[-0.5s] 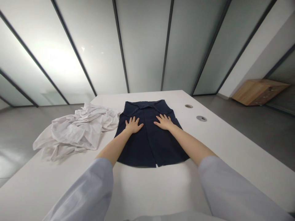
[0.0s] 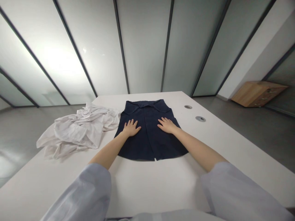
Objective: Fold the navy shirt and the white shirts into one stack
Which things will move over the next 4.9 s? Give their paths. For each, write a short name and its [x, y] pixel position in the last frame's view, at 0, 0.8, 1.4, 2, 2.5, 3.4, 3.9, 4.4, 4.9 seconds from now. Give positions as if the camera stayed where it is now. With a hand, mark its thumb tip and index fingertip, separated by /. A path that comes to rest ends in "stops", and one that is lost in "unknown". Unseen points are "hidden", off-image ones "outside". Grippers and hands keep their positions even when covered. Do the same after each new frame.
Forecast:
navy shirt: [148, 126] [148, 125] [148, 125] [148, 125] [148, 126] [147, 115] [148, 125] [149, 111] [148, 119]
left hand: [141, 126]/[137, 121] [137, 131]/[135, 126] [139, 134]/[135, 126] [129, 128]/[122, 125] [126, 132]/[126, 131] [131, 129]/[128, 122] [126, 136]/[126, 135] [130, 107]/[125, 97] [134, 127]/[131, 122]
right hand: [157, 125]/[158, 120] [161, 129]/[161, 124] [161, 129]/[161, 124] [172, 125]/[176, 123] [170, 130]/[167, 131] [163, 128]/[165, 122] [176, 134]/[174, 135] [169, 98]/[168, 99] [164, 125]/[166, 120]

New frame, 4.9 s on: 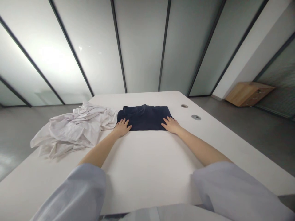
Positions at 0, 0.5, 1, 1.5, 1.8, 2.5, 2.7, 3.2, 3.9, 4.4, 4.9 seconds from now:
navy shirt: [145, 118] [148, 127] [148, 128] [149, 125] [149, 126] [147, 125] [148, 126] [147, 123] [146, 119] [146, 119] [147, 121]
left hand: [132, 126]/[129, 121] [123, 120]/[117, 118] [119, 117]/[123, 117] [121, 112]/[122, 112] [132, 118]/[126, 111] [135, 118]/[130, 115] [133, 119]/[129, 115] [146, 124]/[138, 119] [145, 125]/[141, 120] [131, 125]/[126, 121] [131, 126]/[126, 126]
right hand: [161, 124]/[163, 119] [170, 119]/[173, 119] [171, 115]/[168, 115] [174, 112]/[173, 110] [165, 116]/[167, 112] [156, 117]/[158, 114] [160, 117]/[163, 114] [157, 118]/[157, 115] [147, 125]/[150, 120] [162, 124]/[165, 119] [164, 122]/[167, 120]

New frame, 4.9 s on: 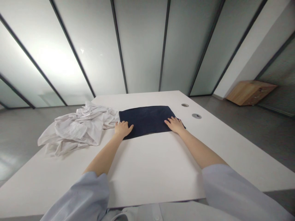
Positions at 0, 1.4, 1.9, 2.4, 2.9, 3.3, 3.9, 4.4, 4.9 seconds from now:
navy shirt: [148, 120] [149, 127] [148, 127] [148, 127] [148, 127] [149, 127] [149, 127] [149, 127] [148, 121]
left hand: [133, 125]/[128, 125] [152, 137]/[147, 137] [131, 118]/[127, 120] [134, 121]/[133, 116] [137, 117]/[132, 113] [135, 119]/[130, 111] [133, 118]/[135, 115] [136, 124]/[136, 122] [131, 112]/[130, 109]
right hand: [165, 121]/[168, 119] [154, 123]/[154, 119] [163, 118]/[165, 120] [162, 119]/[162, 117] [162, 119]/[161, 114] [164, 119]/[161, 115] [164, 119]/[161, 116] [166, 122]/[160, 119] [166, 107]/[163, 106]

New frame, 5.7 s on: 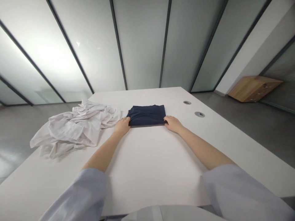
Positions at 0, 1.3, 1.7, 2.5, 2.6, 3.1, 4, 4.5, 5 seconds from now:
left hand: [128, 126]/[130, 122] [128, 124]/[127, 127] [127, 126]/[125, 127] [125, 125]/[125, 125] [125, 123]/[126, 123] [129, 123]/[126, 125] [126, 123]/[125, 122] [134, 116]/[132, 114] [130, 113]/[132, 114]
right hand: [166, 124]/[163, 123] [166, 123]/[163, 122] [167, 124]/[163, 122] [165, 123]/[162, 121] [165, 123]/[162, 121] [165, 123]/[162, 122] [163, 123]/[160, 118] [161, 115]/[161, 113] [160, 107]/[158, 108]

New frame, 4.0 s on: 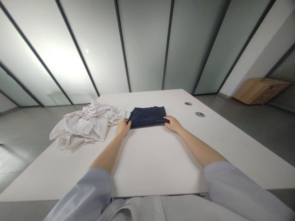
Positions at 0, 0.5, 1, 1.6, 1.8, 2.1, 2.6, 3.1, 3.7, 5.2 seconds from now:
left hand: [130, 122]/[129, 121] [137, 116]/[135, 114] [134, 112]/[135, 113] [142, 121]/[140, 115] [148, 129]/[145, 120] [145, 128]/[144, 120] [139, 125]/[140, 120] [138, 127]/[138, 120] [133, 119]/[132, 119] [144, 117]/[142, 112]
right hand: [165, 122]/[162, 118] [163, 115]/[163, 113] [162, 107]/[160, 108] [156, 118]/[155, 115] [157, 127]/[156, 121] [158, 125]/[157, 123] [162, 126]/[159, 122] [163, 121]/[160, 121] [166, 119]/[165, 119] [159, 115]/[158, 111]

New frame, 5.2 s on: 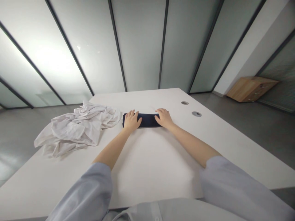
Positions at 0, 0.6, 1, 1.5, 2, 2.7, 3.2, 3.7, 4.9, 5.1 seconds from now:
navy shirt: [146, 120] [145, 121] [146, 122] [149, 118] [197, 108] stops
left hand: [140, 118]/[138, 112] [141, 122]/[138, 116] [137, 124]/[132, 117] [127, 120]/[123, 116] [128, 122]/[123, 116] [129, 123]/[127, 119] [130, 125]/[129, 122] [130, 125]/[129, 122] [126, 123]/[126, 121] [108, 113]/[109, 109]
right hand: [156, 116]/[154, 111] [147, 120]/[149, 116] [146, 122]/[150, 120] [149, 127]/[148, 121] [192, 114]/[195, 112] [172, 116]/[171, 114] [166, 120]/[165, 118] stops

